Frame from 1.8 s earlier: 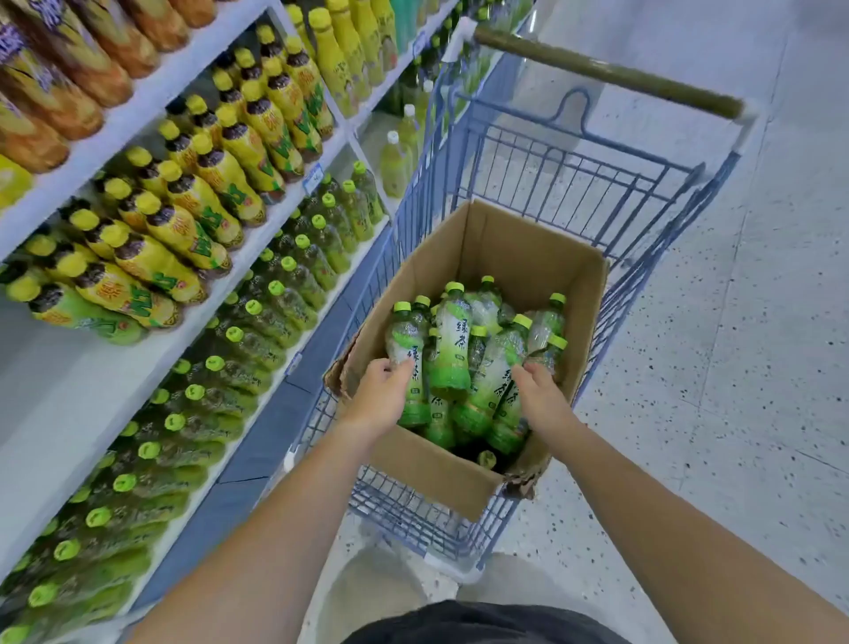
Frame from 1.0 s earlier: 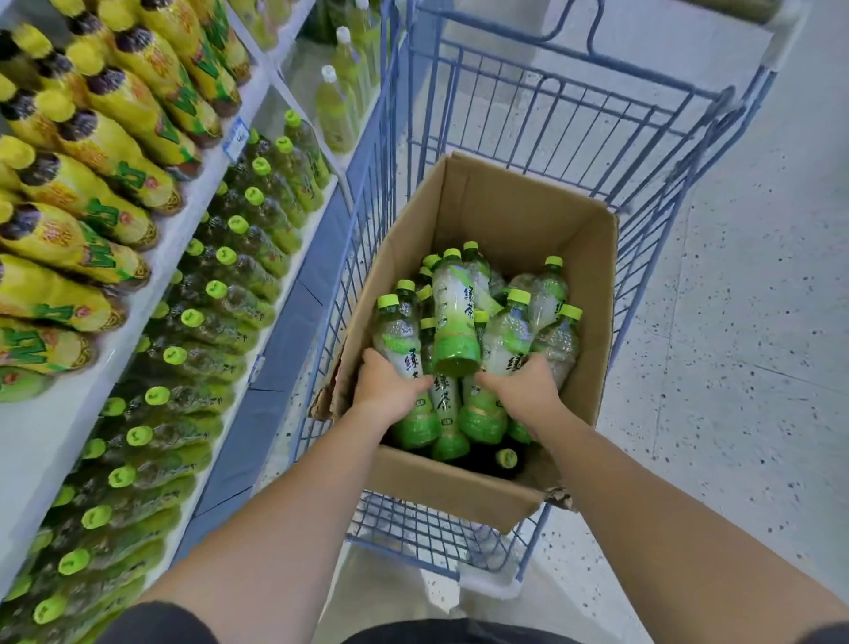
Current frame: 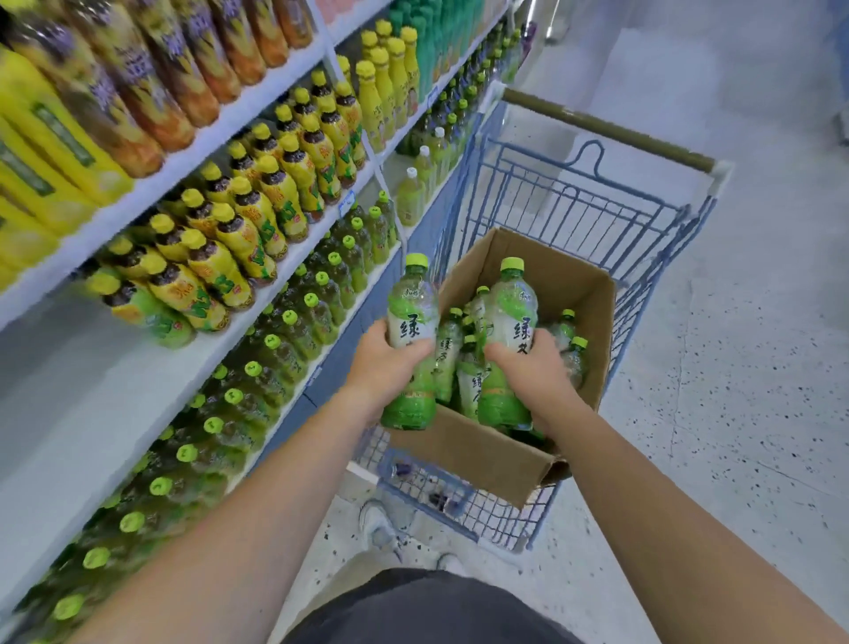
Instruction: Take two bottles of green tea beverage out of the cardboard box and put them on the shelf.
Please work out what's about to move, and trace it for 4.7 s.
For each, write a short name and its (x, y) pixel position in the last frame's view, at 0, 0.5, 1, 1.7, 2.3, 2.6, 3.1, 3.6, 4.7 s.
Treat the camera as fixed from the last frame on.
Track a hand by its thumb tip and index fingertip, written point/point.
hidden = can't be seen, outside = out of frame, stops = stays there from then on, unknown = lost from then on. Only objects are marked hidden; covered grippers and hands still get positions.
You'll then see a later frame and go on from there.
green tea bottle: (411, 343) (198, 466) outside outside outside outside outside outside outside
green tea bottle: (508, 343) (327, 382) outside outside outside outside outside outside outside
left hand: (431, 345)/(421, 332) (221, 455)/(192, 440) outside outside outside outside outside outside outside
right hand: (487, 342)/(508, 335) (294, 401)/(319, 371) (1, 546)/(10, 496) outside (4, 513)/outside outside outside outside outside

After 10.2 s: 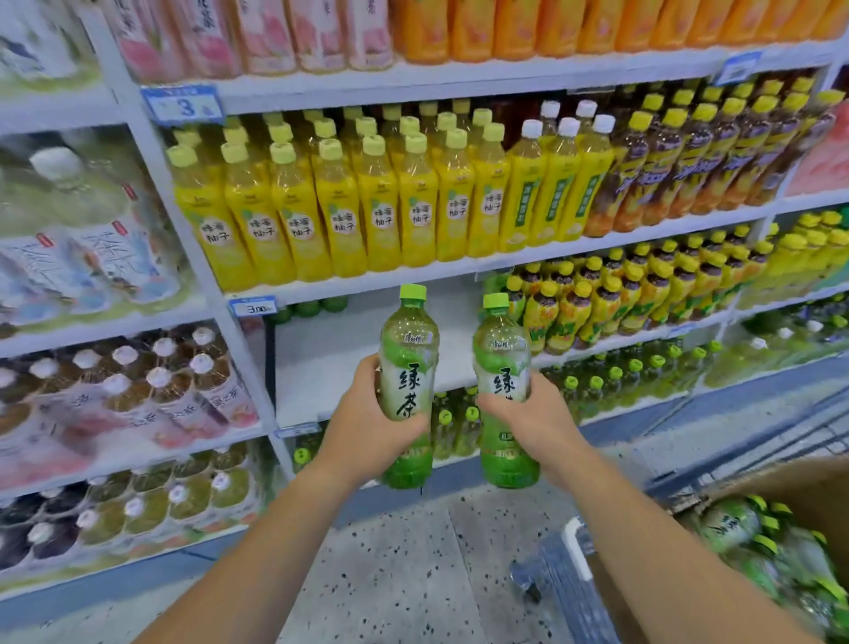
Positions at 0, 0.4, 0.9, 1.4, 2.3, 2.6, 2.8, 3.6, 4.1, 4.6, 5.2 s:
green tea bottle: (409, 385) (369, 353) (365, 349) (365, 355) (360, 314) (362, 288) (361, 280) (360, 275) (359, 277) (362, 295) (362, 295)
green tea bottle: (504, 390) (440, 357) (419, 346) (410, 354) (398, 308) (393, 280) (391, 273) (387, 269) (386, 269) (388, 290) (388, 290)
left hand: (431, 412)/(406, 366) (394, 378)/(371, 338) (378, 366)/(364, 341) (377, 363)/(362, 342) (374, 334)/(361, 324) (373, 308)/(357, 303) (372, 300)/(357, 302) (372, 292)/(356, 300) (364, 299)/(351, 292) (368, 326)/(357, 317) (375, 380)/(379, 379)
right hand: (477, 398)/(490, 380) (425, 369)/(436, 354) (405, 350)/(417, 340) (396, 353)/(406, 338) (392, 322)/(399, 316) (385, 299)/(392, 288) (385, 292)/(390, 283) (383, 286)/(388, 276) (385, 290)/(394, 281) (391, 313)/(395, 309) (429, 367)/(428, 360)

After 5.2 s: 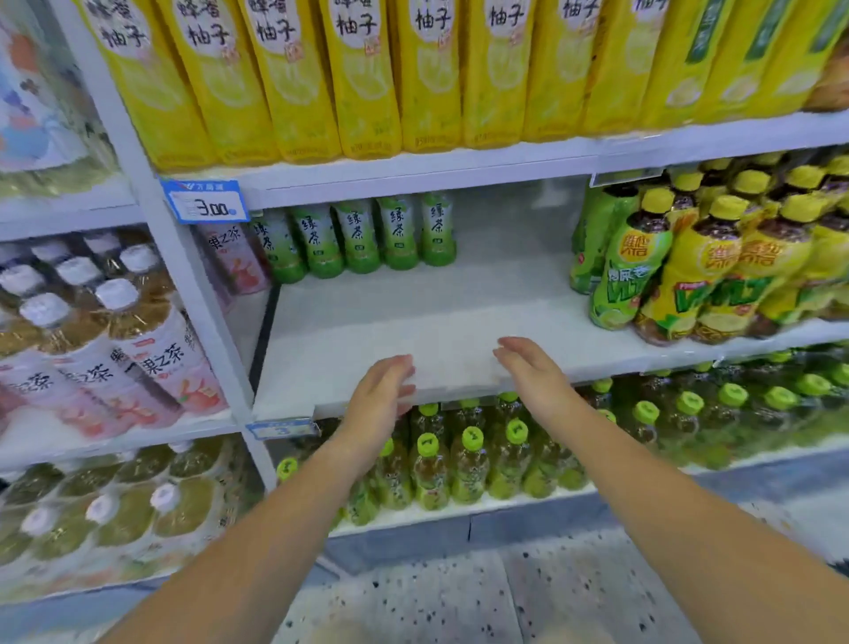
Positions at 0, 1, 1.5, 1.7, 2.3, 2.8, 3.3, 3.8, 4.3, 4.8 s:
green tea bottle: hidden outside outside outside outside outside outside hidden hidden (627, 210)
left hand: (407, 360)/(414, 361) outside unknown
right hand: (498, 348)/(496, 339) outside unknown

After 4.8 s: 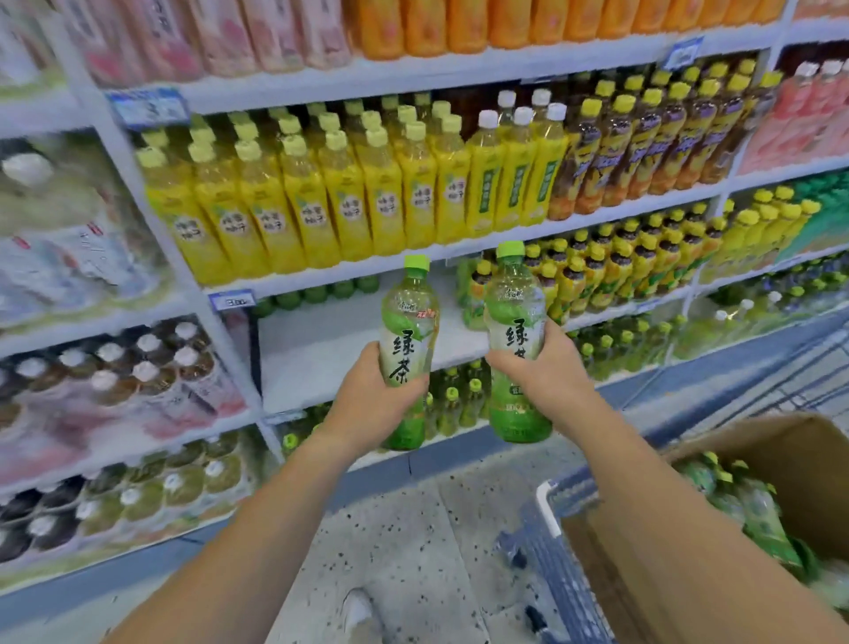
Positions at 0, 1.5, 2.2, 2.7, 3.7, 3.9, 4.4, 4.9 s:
green tea bottle: (409, 352) (390, 311) (393, 296) (400, 264) (389, 246) (389, 245) (391, 249) (400, 265)
green tea bottle: (516, 343) (428, 307) (427, 295) (423, 271) (417, 256) (417, 256) (416, 259) (405, 275)
left hand: (427, 375)/(407, 359) (406, 332)/(388, 317) (406, 334)/(392, 321) (407, 296)/(392, 291) (399, 274)/(382, 269) (398, 275)/(381, 270) (396, 282)/(385, 278) (384, 303)/(376, 303)
right hand: (486, 347)/(509, 321) (420, 321)/(431, 299) (425, 328)/(433, 315) (423, 296)/(431, 288) (414, 275)/(423, 263) (413, 275)/(423, 263) (416, 276)/(424, 271) (420, 305)/(419, 306)

